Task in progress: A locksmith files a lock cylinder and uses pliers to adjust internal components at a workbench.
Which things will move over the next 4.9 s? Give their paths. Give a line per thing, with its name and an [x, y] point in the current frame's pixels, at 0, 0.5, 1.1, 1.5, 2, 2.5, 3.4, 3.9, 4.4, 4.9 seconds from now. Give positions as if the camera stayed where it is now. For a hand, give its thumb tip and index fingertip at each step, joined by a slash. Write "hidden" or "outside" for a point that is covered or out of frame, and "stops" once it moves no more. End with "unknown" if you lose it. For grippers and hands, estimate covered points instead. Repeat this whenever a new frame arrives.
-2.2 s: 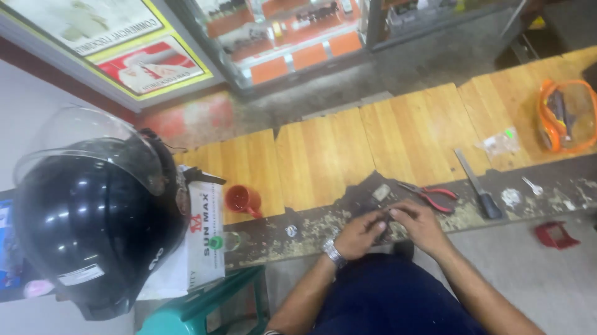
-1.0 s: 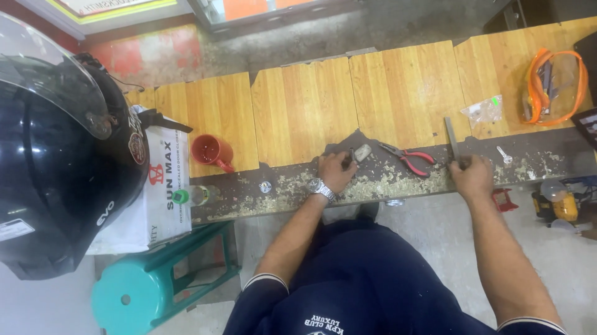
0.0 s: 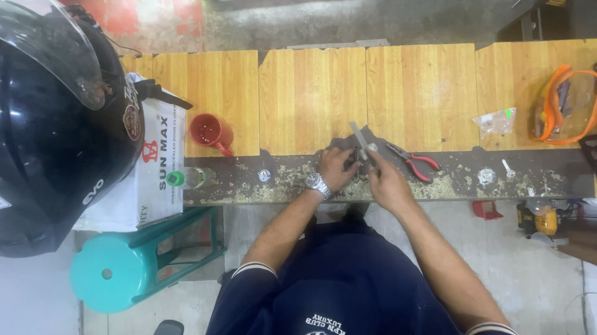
flat file with black handle: [364, 146] [362, 154] [360, 145] [361, 144] [363, 157] [358, 145] [363, 156] [369, 145] [366, 145] [363, 164]
right hand: [369, 171]/[365, 151] [373, 184]/[370, 166] [366, 165]/[365, 149] [370, 168]/[367, 151] [372, 185]/[370, 167] [367, 167]/[366, 151] [374, 183]/[369, 167] [372, 168]/[367, 153] [375, 172]/[373, 156] [374, 194]/[371, 176]

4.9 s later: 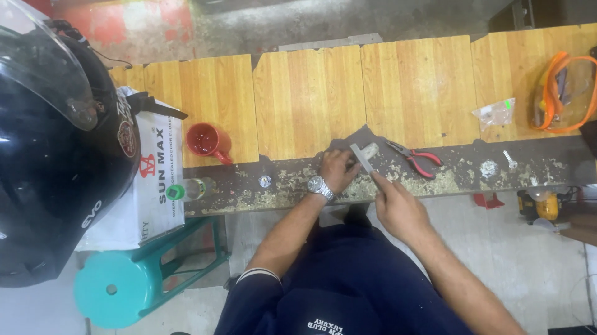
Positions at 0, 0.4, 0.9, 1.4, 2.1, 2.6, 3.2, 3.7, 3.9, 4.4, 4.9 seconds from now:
metal lock cylinder: [354, 161] [354, 161] [356, 159] [353, 161] [418, 185] [484, 194] [438, 197] [398, 181] [394, 173] [395, 175] [390, 177]
flat file with black handle: [365, 164] [362, 158] [367, 148] [360, 154] [479, 157] stops
left hand: [360, 166]/[354, 158] [359, 167]/[353, 159] [357, 167]/[353, 158] [357, 167]/[354, 160] [429, 182]/[421, 173] [501, 206]/[496, 192] [451, 200]/[438, 192] [401, 190]/[405, 185] [400, 182]/[409, 177] [404, 176]/[405, 164] [398, 177]/[404, 169]
right hand: [378, 194]/[373, 176] [374, 183]/[369, 168] [375, 173]/[372, 159] [367, 180]/[364, 163] [482, 178]/[487, 163] [503, 189]/[487, 175] [437, 179]/[427, 183] [403, 182]/[389, 174] [400, 173]/[389, 163] [400, 177]/[391, 166] [392, 178]/[386, 170]

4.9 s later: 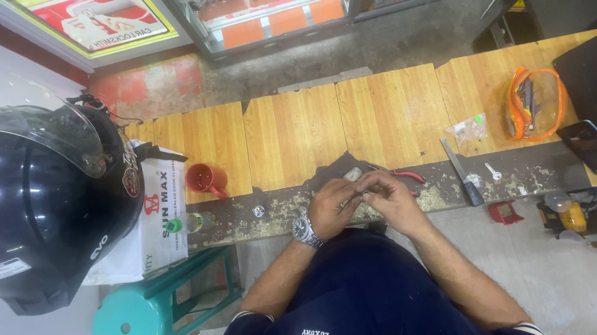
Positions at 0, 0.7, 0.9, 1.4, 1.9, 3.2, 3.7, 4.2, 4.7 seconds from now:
metal lock cylinder: [358, 195] [351, 191] [354, 195] [366, 198] [363, 227] [356, 217] [351, 215] [346, 201] [351, 199]
red-handled needle-nose pliers: [399, 175] [399, 175] [399, 175] [399, 175] [399, 175] [399, 175] [399, 175] [396, 177] [399, 215]
left hand: [363, 194]/[367, 186] [360, 192]/[362, 182] [364, 192]/[366, 182] [369, 206]/[371, 198] [362, 235]/[355, 242] [352, 223]/[358, 227] [347, 217]/[355, 222] [348, 207]/[353, 199] [348, 203]/[356, 196]
right hand: [362, 195]/[356, 189] [358, 197]/[350, 182] [361, 197]/[352, 185] [375, 191]/[370, 192] [372, 227]/[368, 226] [366, 221]/[364, 212] [360, 216]/[363, 213] [397, 195]/[403, 174] [409, 239]/[397, 221]

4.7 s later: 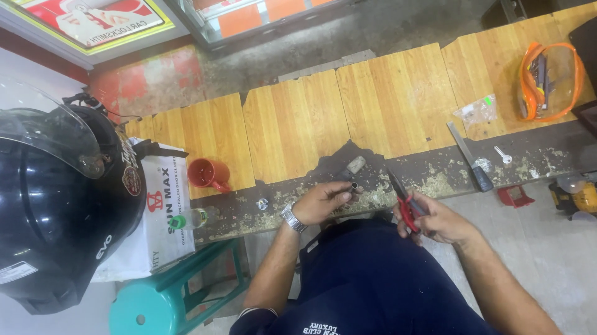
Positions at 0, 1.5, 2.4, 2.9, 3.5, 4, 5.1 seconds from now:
metal lock cylinder: [354, 189] [343, 173] [352, 179] [351, 178] [356, 180] [353, 166] [362, 172]
red-handled needle-nose pliers: [405, 203] [407, 195] [399, 190] [414, 185] [401, 185] [407, 193] [401, 203]
left hand: [352, 193]/[360, 186] [341, 178]/[346, 171] [349, 183]/[354, 173] [348, 181]/[354, 172] [352, 182]/[358, 181] [352, 171]/[355, 161] [359, 177]/[360, 169]
right hand: [415, 227]/[403, 209] [429, 208]/[412, 195] [423, 212]/[403, 192] [435, 205]/[417, 185] [439, 190]/[419, 182] [429, 218]/[397, 201] [424, 229]/[390, 216]

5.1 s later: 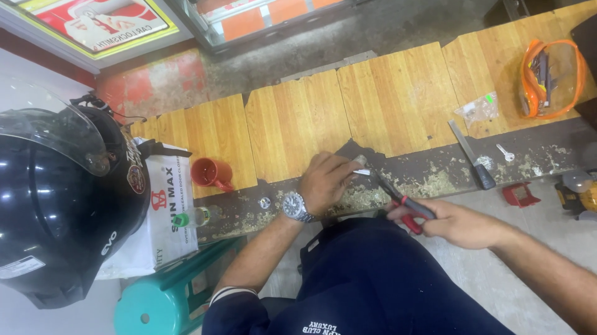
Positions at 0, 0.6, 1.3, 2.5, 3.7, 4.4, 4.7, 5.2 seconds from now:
metal lock cylinder: [361, 171] [362, 179] [359, 170] [357, 169] [346, 171] [352, 177] [362, 188] [364, 201]
red-handled needle-nose pliers: [400, 201] [410, 186] [416, 190] [423, 185] [435, 171] [431, 158] stops
left hand: [359, 176]/[360, 168] [357, 185]/[367, 170] [355, 172]/[364, 163] [356, 173]/[361, 162] [344, 177]/[352, 165] [355, 182]/[358, 172] [364, 189]/[366, 179] [359, 198]/[367, 196]
right hand: [423, 227]/[389, 215] [447, 198]/[430, 184] [436, 216]/[407, 188] [446, 214]/[415, 180] [444, 193]/[438, 170] [398, 172]/[401, 158] [373, 191]/[371, 183] [373, 207]/[374, 201]

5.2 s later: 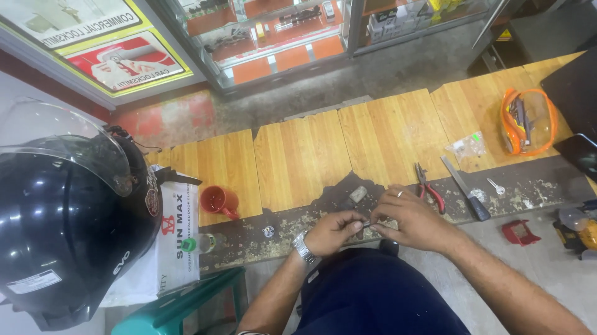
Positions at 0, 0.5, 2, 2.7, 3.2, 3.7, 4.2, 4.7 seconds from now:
metal lock cylinder: [366, 224] [364, 229] [364, 233] [360, 229] [362, 228] [340, 217] [349, 210] [348, 212]
red-handled needle-nose pliers: [427, 188] [427, 188] [427, 188] [427, 188] [427, 188] [427, 188] [426, 186] [444, 191]
left hand: [361, 221]/[368, 220] [360, 227]/[368, 227] [364, 229]/[368, 225] [359, 229]/[364, 230] [360, 228]/[365, 228] [345, 214]/[349, 212] [355, 215]/[357, 206] [356, 215]/[356, 206]
right hand: [374, 229]/[376, 224] [373, 227]/[371, 221] [371, 233]/[373, 231] [365, 234]/[373, 233] [366, 235]/[373, 233] [424, 194]/[418, 198] [412, 204]/[434, 197] [440, 209]/[443, 206]

